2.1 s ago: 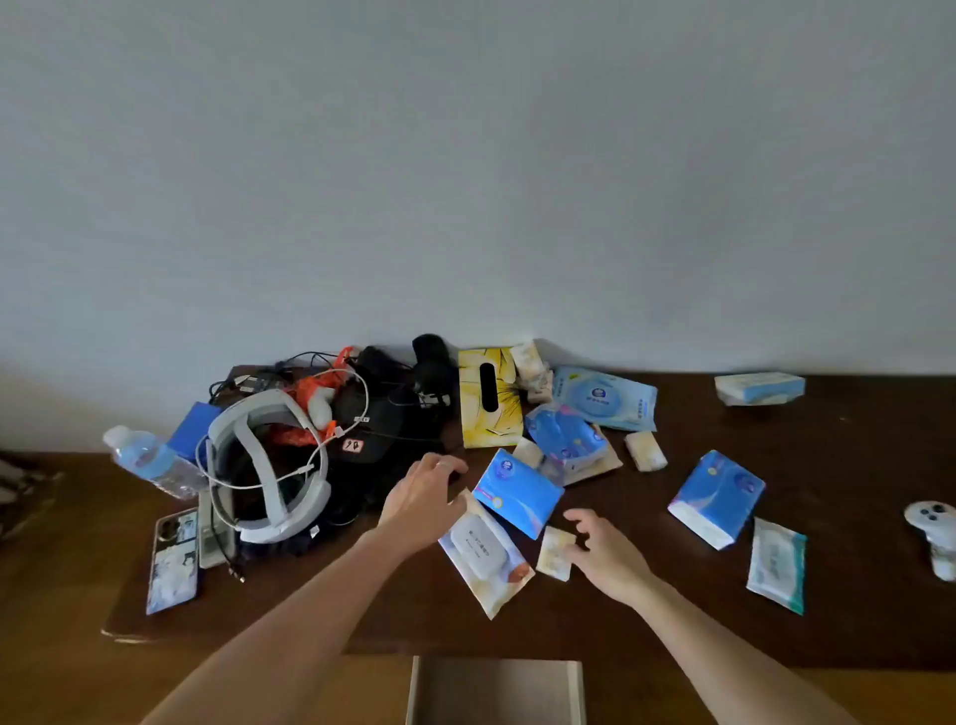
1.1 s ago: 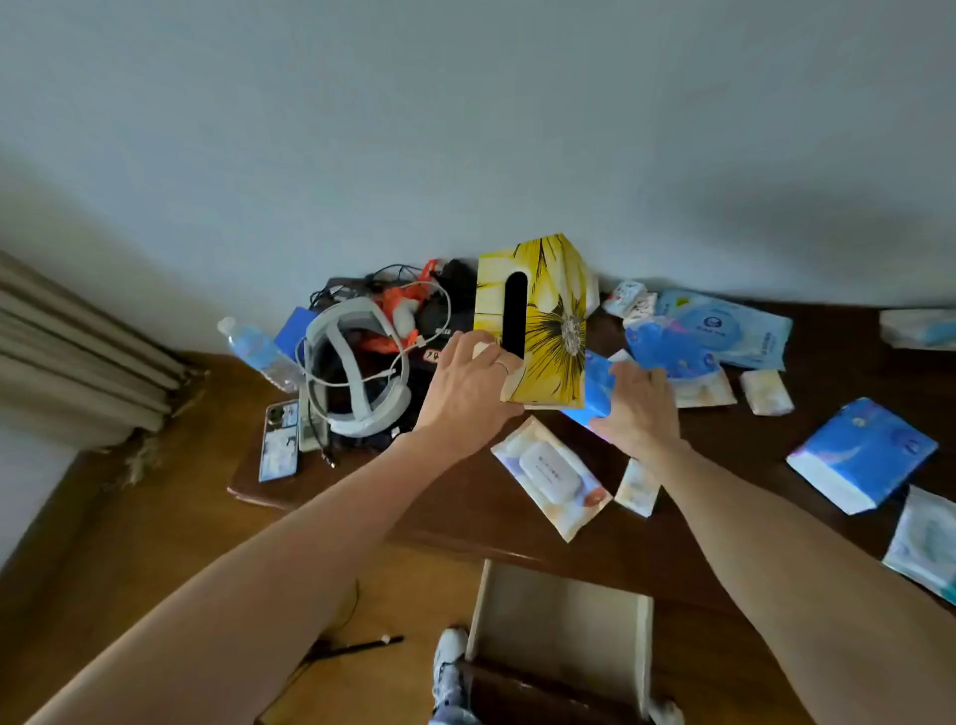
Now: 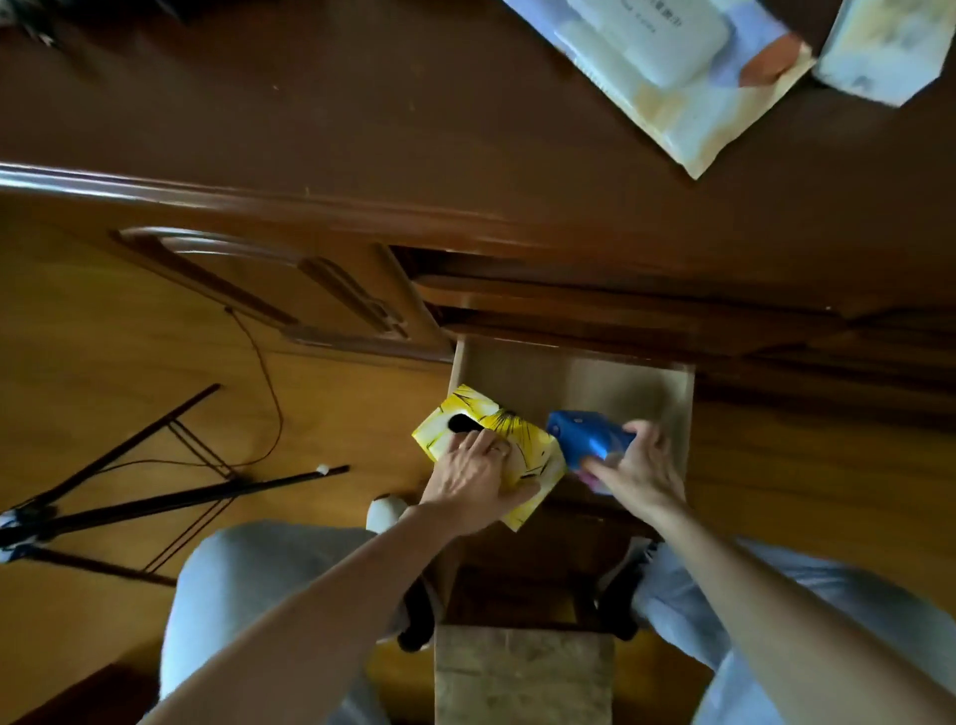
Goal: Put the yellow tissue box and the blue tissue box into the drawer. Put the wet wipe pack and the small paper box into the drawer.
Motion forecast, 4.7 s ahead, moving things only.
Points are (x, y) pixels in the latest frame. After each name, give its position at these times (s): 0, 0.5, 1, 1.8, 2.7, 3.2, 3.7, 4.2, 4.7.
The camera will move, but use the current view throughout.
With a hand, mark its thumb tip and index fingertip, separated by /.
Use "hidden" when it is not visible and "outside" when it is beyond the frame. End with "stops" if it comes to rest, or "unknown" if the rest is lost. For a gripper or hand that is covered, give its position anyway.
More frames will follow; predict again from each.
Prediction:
yellow floral tissue box: (490, 451) (513, 447) (514, 465) (503, 464) stops
blue tissue box: (589, 441) (588, 415) (599, 482) (604, 471) (578, 474) stops
cream wet wipe pack: (665, 45) (665, 45) (665, 45) (665, 45) (665, 45) (665, 45) (659, 21) (725, 127) (603, 436)
small cream tissue packet: (884, 45) (884, 45) (884, 45) (884, 45) (884, 45) (884, 45) (884, 45) (886, 111) (652, 468)
left hand: (539, 484)/(503, 460) (539, 467)/(531, 446) (501, 465)/(496, 453) (531, 457)/(525, 419) (526, 451)/(523, 418) (587, 364)/(593, 347) (744, 163)/(709, 76) (734, 317)/(730, 190) (562, 477)/(568, 474)
right hand: (579, 467)/(626, 431) (581, 424)/(623, 402) (590, 472)/(635, 443) (609, 495)/(628, 437) (576, 464)/(587, 425) (800, 332)/(776, 318) (936, 132)/(940, 128) (848, 138)/(915, 87) (652, 441)/(605, 430)

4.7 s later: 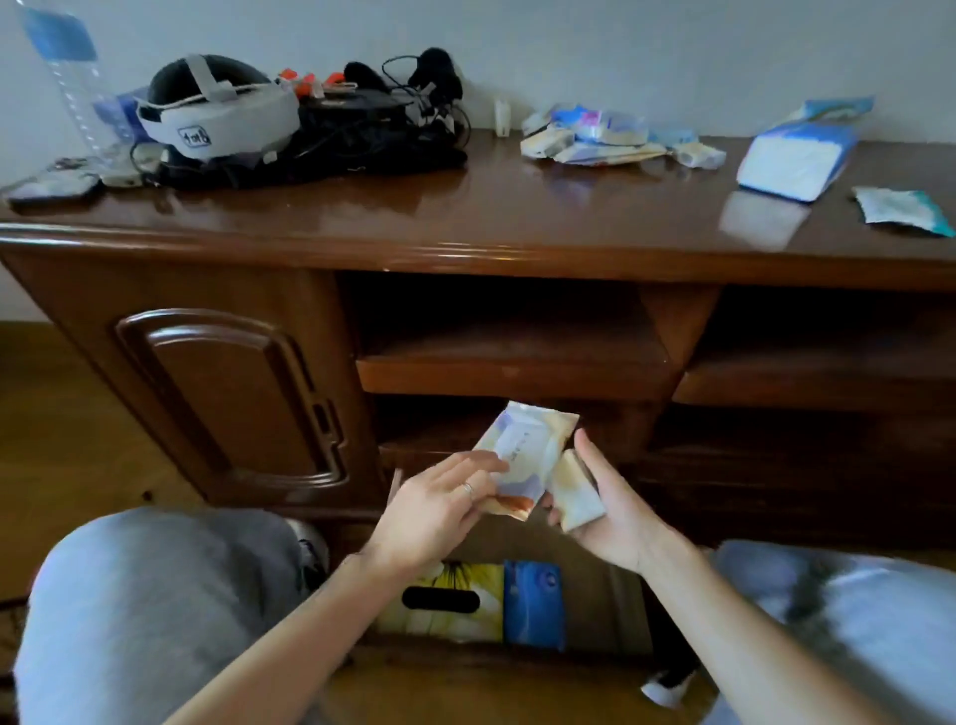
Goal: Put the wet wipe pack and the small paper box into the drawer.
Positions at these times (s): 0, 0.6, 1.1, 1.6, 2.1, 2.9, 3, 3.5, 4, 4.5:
cream wet wipe pack: (521, 454) (447, 515) (426, 543) (435, 542) (460, 536) stops
small cream tissue packet: (575, 490) hidden hidden hidden (582, 575) (514, 553) (511, 554) (515, 554) stops
left hand: (489, 495)/(494, 485) (388, 554)/(372, 526) (377, 560)/(372, 576) (379, 562)/(376, 579) (437, 573)/(439, 526) (458, 590)/(456, 564) (460, 588)/(457, 565) (459, 591)/(457, 564) (481, 518)/(482, 497) (537, 206)/(546, 190)
right hand: (559, 437)/(526, 464) (476, 500)/(463, 501) (453, 541)/(447, 528) (474, 548)/(463, 540) (562, 556)/(565, 556) (537, 539)/(547, 539) (523, 537)/(534, 522) (525, 543)/(517, 541) (564, 503)/(554, 493) (654, 232)/(649, 216)

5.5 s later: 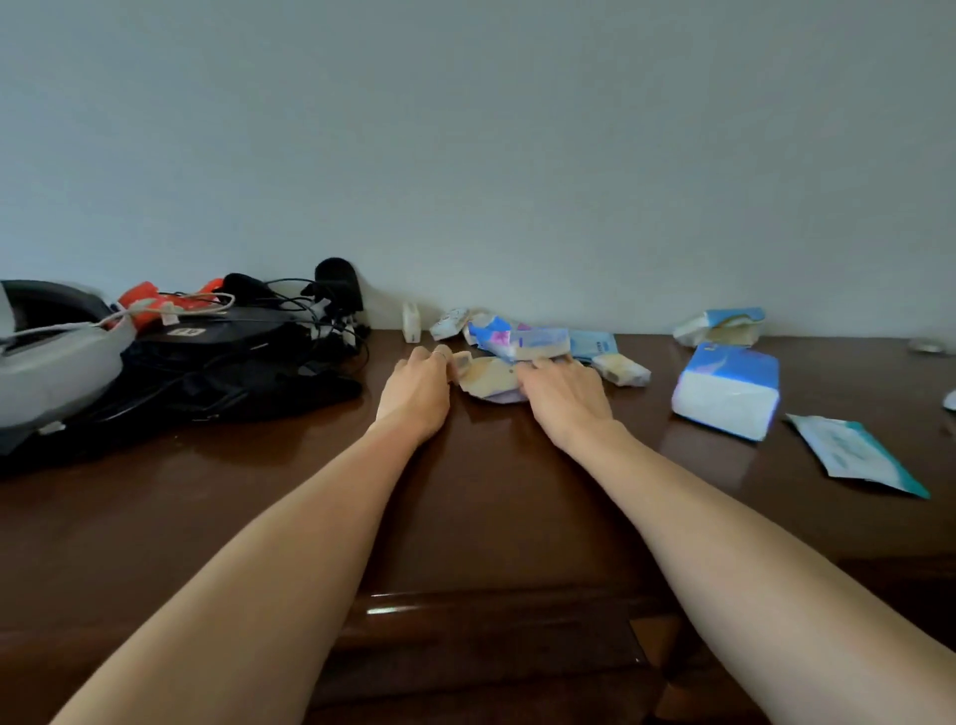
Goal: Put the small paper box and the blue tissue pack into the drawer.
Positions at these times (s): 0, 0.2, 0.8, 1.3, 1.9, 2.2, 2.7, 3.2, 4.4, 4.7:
cream wet wipe pack: (500, 380) (499, 416) outside outside outside outside outside stops
small cream tissue packet: (459, 362) (435, 397) outside outside outside outside outside outside outside outside
left hand: (435, 383)/(448, 373) (403, 419)/(420, 407) outside outside outside outside outside outside outside outside
right hand: (530, 385)/(524, 378) (543, 413)/(544, 425) outside outside outside outside outside outside outside outside

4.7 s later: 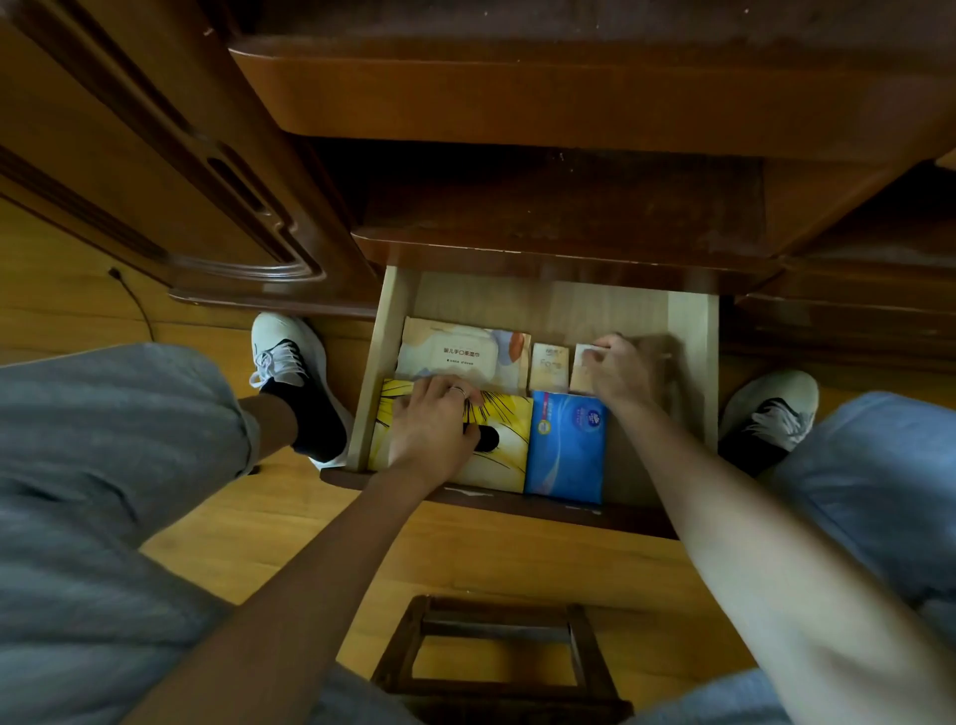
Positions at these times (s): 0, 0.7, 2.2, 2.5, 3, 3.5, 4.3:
crumpled blue tissue pack: hidden hidden hidden hidden hidden (734, 447) (643, 475)
right hand: (589, 348)/(596, 344) (570, 347)/(572, 323) outside unknown

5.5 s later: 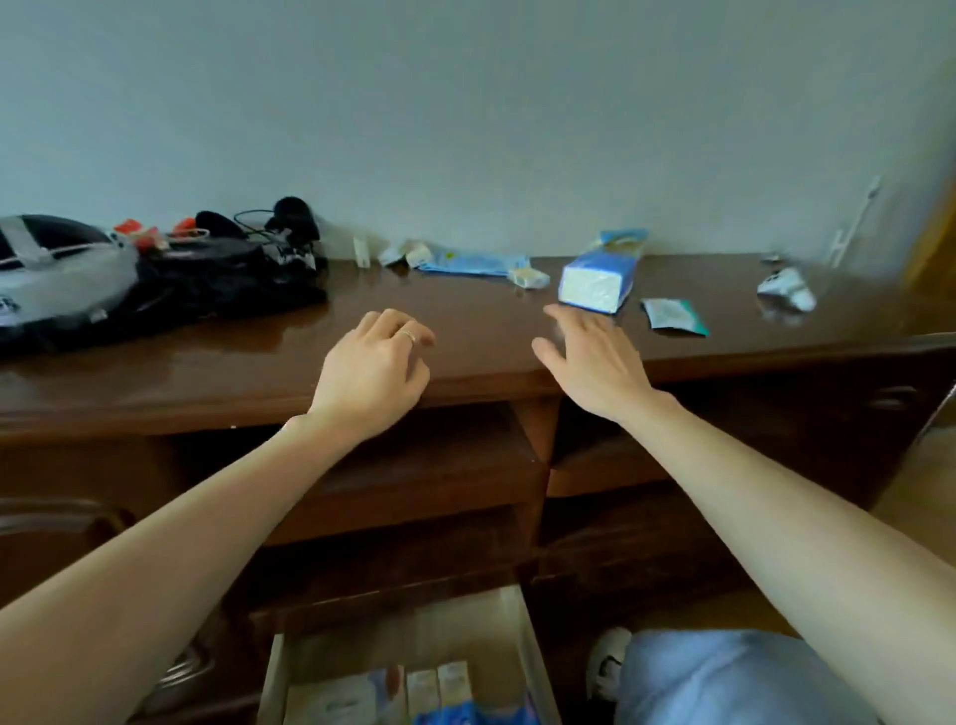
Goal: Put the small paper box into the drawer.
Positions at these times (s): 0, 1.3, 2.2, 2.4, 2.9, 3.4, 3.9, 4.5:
small cream tissue packet: (527, 278) (508, 266) (464, 485) (398, 655) (376, 713) (442, 642) (453, 673) (453, 675)
small pale blue patterned tissue packet: (393, 254) (409, 244) (381, 507) (379, 635) (348, 684) (417, 628) (426, 674) (427, 675)
small pink patterned tissue packet: (418, 256) (425, 253) (437, 301) stops
left hand: (415, 360)/(425, 341) (421, 256)/(415, 259) (386, 500)/(360, 496) (380, 627)/(381, 628) (361, 695)/(357, 695) (420, 648)/(406, 608) (423, 696)/(426, 648) (425, 694)/(425, 648)
right hand: (539, 341)/(546, 323) (507, 277)/(520, 266) (461, 465)/(473, 439) (401, 619)/(411, 622) (372, 691)/(373, 651) (441, 625)/(437, 611) (451, 653)/(446, 644) (448, 684)/(443, 651)

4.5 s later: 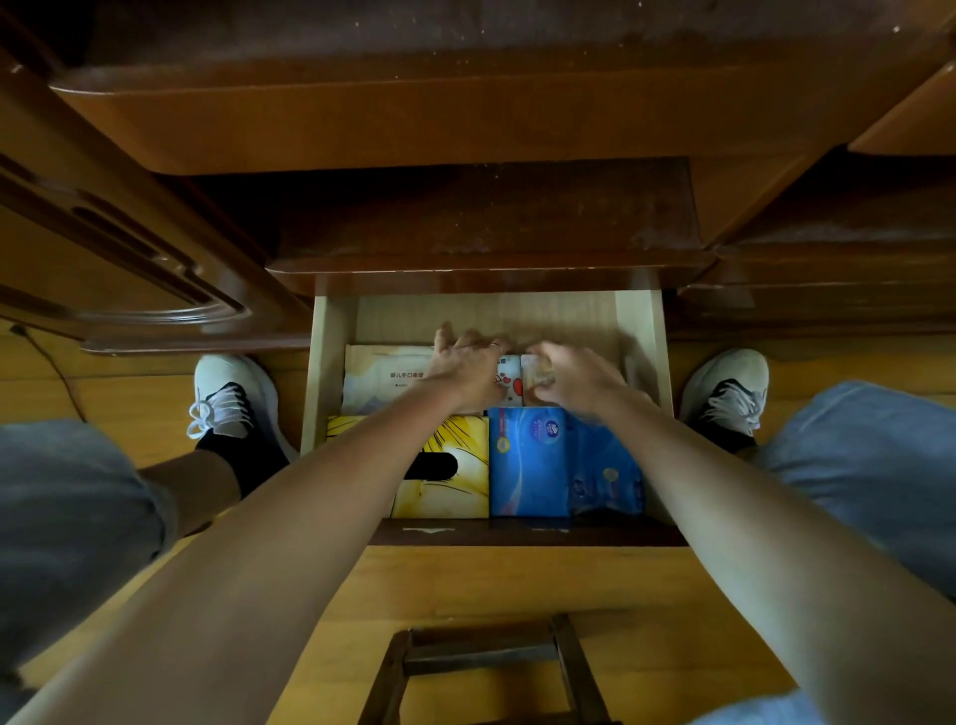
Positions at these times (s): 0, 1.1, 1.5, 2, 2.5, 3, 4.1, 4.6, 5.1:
small cream tissue packet: (538, 378) (572, 497) (572, 497) (572, 497) (572, 497) (572, 497) hidden hidden hidden
small pink patterned tissue packet: hidden hidden hidden outside hidden hidden (542, 373) (545, 375) (544, 398)
small cream tissue packet: outside outside outside outside outside hidden hidden (508, 378) (500, 399)

